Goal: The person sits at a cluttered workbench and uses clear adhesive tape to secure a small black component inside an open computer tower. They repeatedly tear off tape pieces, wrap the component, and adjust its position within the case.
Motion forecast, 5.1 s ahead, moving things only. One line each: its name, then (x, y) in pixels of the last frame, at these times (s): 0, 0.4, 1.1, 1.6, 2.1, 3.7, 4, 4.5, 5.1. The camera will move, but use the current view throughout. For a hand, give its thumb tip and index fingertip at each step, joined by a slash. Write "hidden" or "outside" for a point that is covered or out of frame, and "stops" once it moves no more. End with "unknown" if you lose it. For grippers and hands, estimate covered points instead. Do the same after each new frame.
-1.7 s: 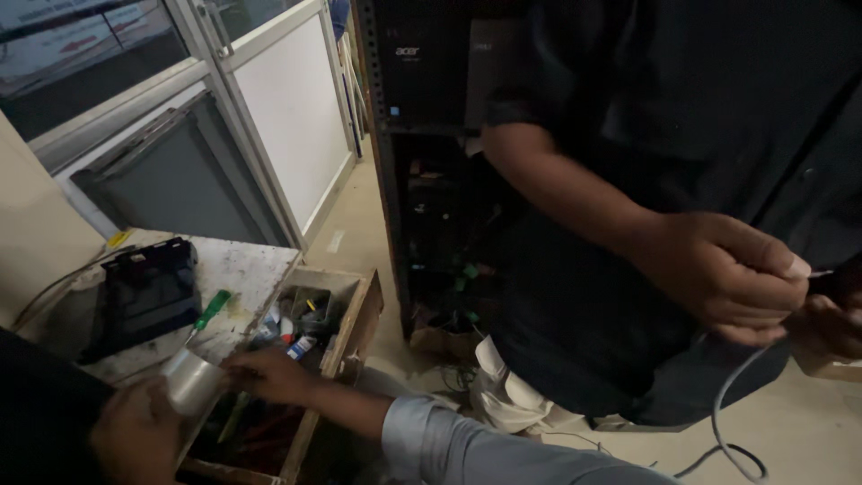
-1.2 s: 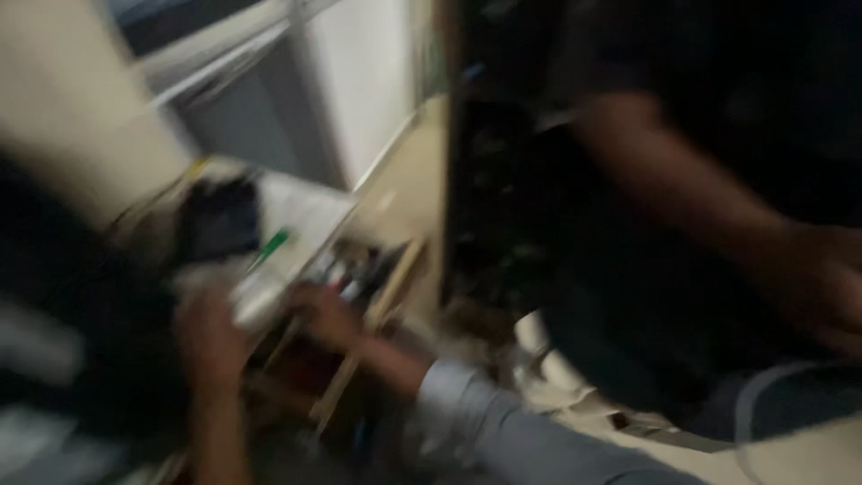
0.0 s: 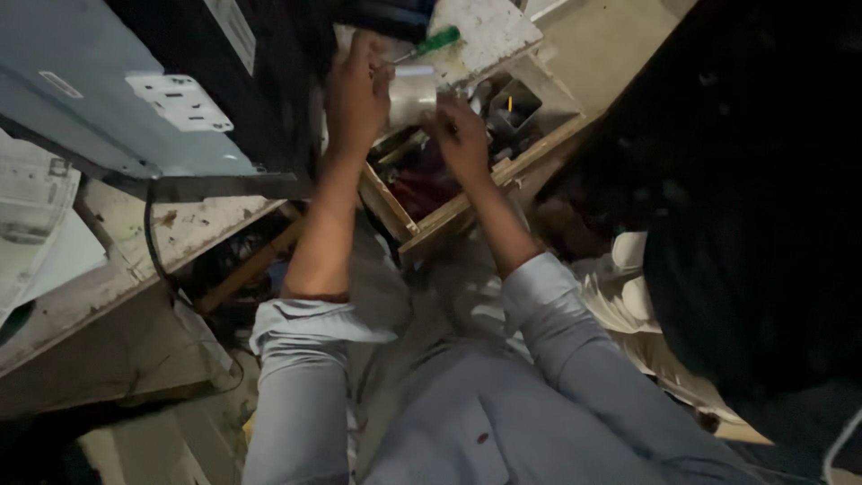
roll of clear tape: (411, 94) (408, 86) (411, 83) (404, 91) (381, 129) hidden outside stops
left hand: (387, 65)/(382, 54) (373, 67)/(388, 60) (382, 77)/(394, 64) (382, 70)/(370, 41) (368, 157)/(374, 132) unknown
right hand: (428, 115)/(432, 108) (425, 109)/(428, 97) (423, 107)/(428, 106) (428, 114)/(434, 115) (440, 130)/(431, 131) (398, 159)/(400, 154) (364, 127)/(365, 116) outside outside

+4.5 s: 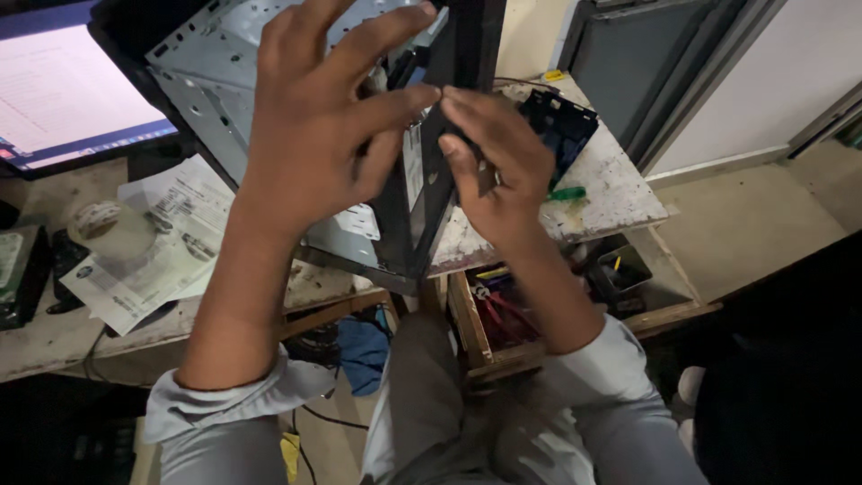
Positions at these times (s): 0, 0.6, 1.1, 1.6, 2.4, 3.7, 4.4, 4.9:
small blade with white handle: hidden hidden hidden hidden (489, 158) (439, 101) (448, 91) (451, 95)
left hand: (383, 118)/(417, 102) (402, 105)/(409, 78) (398, 102)/(412, 78) (407, 105)/(418, 85) (416, 120)/(409, 111) (404, 104)/(408, 85) (409, 101)/(406, 79) (410, 99)/(408, 75)
right hand: (445, 134)/(448, 101) (416, 126)/(412, 103) (441, 128)/(448, 86) (425, 136)/(433, 113) (437, 127)/(446, 118) (483, 121)/(464, 103) (489, 124)/(476, 102) (498, 122)/(482, 102)

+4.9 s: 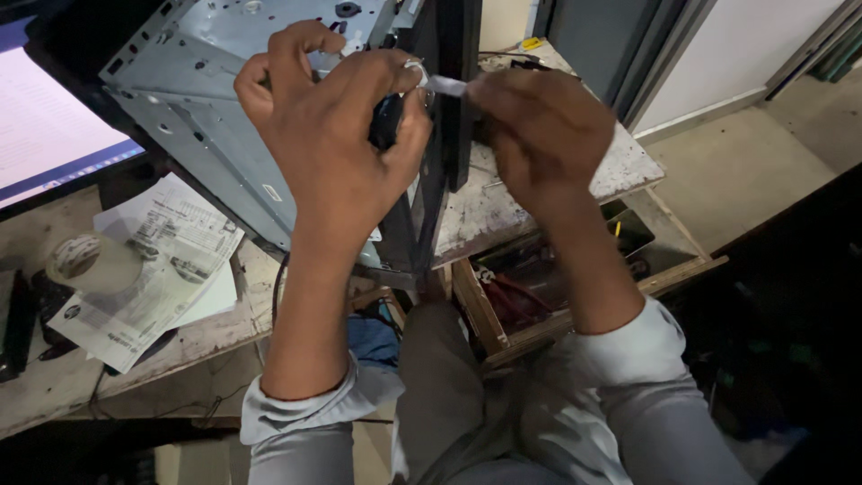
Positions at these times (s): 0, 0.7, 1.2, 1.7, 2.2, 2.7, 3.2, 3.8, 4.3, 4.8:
small blade with white handle: (448, 86) (437, 104) (450, 90) (590, 188) (584, 201) (606, 187) (603, 183) stops
small wired component with yellow band: (415, 71) (413, 73) (413, 69) (424, 79) (435, 95) (401, 115) hidden hidden hidden hidden
printed paper sheets: (152, 272) (152, 272) (152, 272) (152, 272) (152, 272) (152, 272) (152, 272) (152, 272) (143, 301) (169, 283)
left hand: (405, 95)/(401, 70) (410, 99)/(405, 76) (405, 94)/(397, 80) (401, 107)/(410, 83) (407, 126)/(415, 78) (376, 143)/(377, 78) (317, 279)/(299, 255) (336, 312)/(331, 298) (216, 327)/(203, 302) (203, 321)/(200, 288)
right hand: (498, 110)/(482, 92) (478, 114)/(467, 96) (489, 112)/(475, 91) (585, 186)/(587, 179) (592, 209)/(585, 196) (610, 203)/(604, 193) (551, 202)/(548, 199) (443, 231)/(442, 237) (446, 234)/(447, 241) (446, 236)/(448, 243)

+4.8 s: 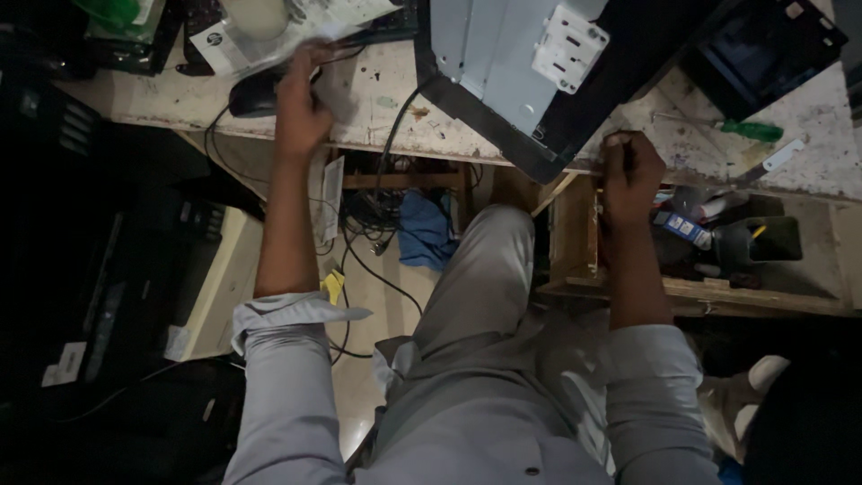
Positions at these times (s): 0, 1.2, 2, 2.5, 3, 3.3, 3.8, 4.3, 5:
left hand: (314, 91)/(328, 52) (371, 103)/(368, 94) (338, 75)/(346, 73) (372, 99)/(366, 81) (374, 121)/(379, 111) (365, 150)/(381, 129) (421, 188)/(429, 166) (744, 183)/(765, 179) (752, 173)/(766, 157)
right hand: (614, 139)/(607, 148) (608, 134)/(601, 144) (635, 150)/(623, 160) (713, 165)/(672, 147) (827, 221)/(785, 180) (820, 205)/(777, 177) (744, 150)/(710, 159) (859, 169)/(843, 167) (842, 144)/(855, 155)

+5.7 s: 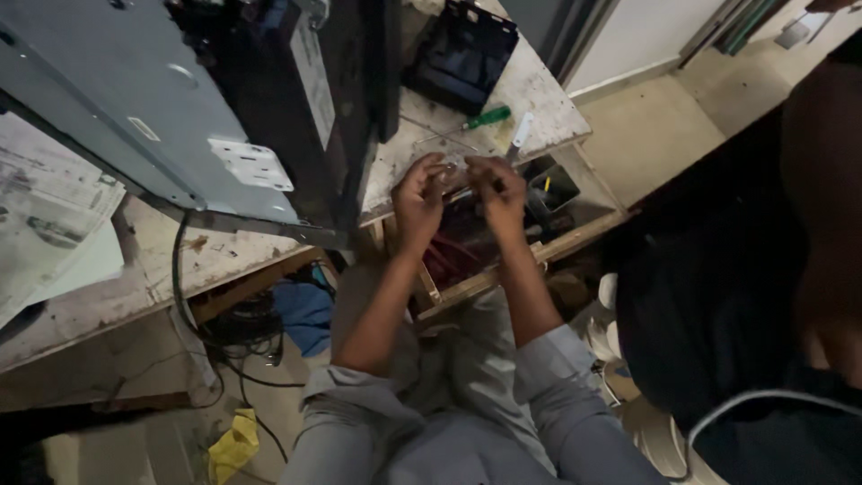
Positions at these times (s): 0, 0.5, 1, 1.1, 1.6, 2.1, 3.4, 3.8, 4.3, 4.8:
small wired component with yellow band: (312, 9) (312, 9) (312, 9) (312, 9) (292, 2) outside outside (274, 7) (286, 20) (276, 16)
left hand: (438, 173)/(438, 153) (449, 175)/(444, 159) (442, 188)/(437, 186) (393, 135)/(361, 125) (280, 10)/outside (271, 8)/outside outside (287, 0)/outside outside outside
right hand: (476, 168)/(469, 159) (461, 173)/(464, 166) (481, 153)/(485, 145) (474, 140)/(475, 133) outside (313, 6)/outside outside outside (321, 16)/outside (315, 13)/outside

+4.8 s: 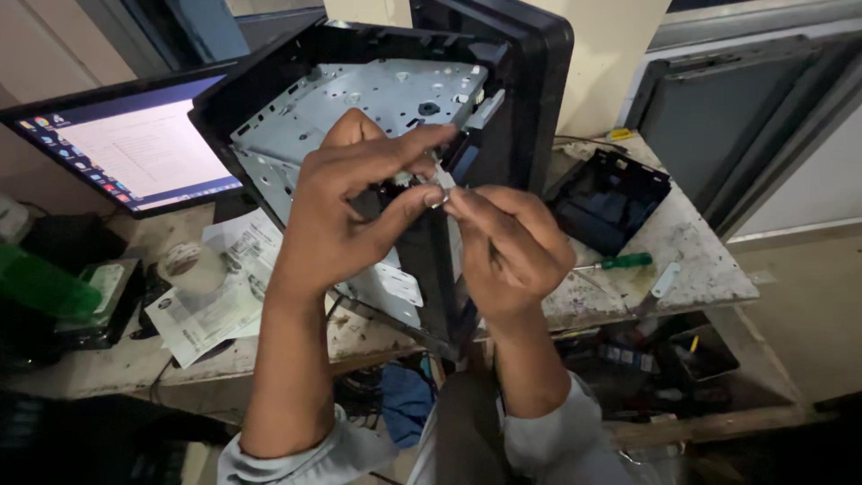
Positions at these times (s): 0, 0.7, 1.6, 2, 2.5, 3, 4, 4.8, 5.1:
small wired component with yellow band: (439, 186) (448, 192) (452, 180) (448, 184) (435, 180) (438, 185) (451, 199) (442, 204) (441, 202)
left hand: (441, 196)/(447, 153) (438, 191)/(446, 180) (447, 180)/(435, 162) (442, 183)/(439, 151) (434, 168)/(436, 149) (439, 159)/(446, 148) (447, 184)/(455, 168) (432, 203)/(443, 186) (434, 202)/(443, 185)
right hand: (466, 198)/(461, 187) (527, 201)/(524, 182) (467, 196)/(468, 185) (471, 191)/(471, 184) (477, 199)/(479, 184) (478, 201)/(483, 182) (471, 207)/(482, 191) (468, 210)/(478, 195) (463, 208)/(473, 195)

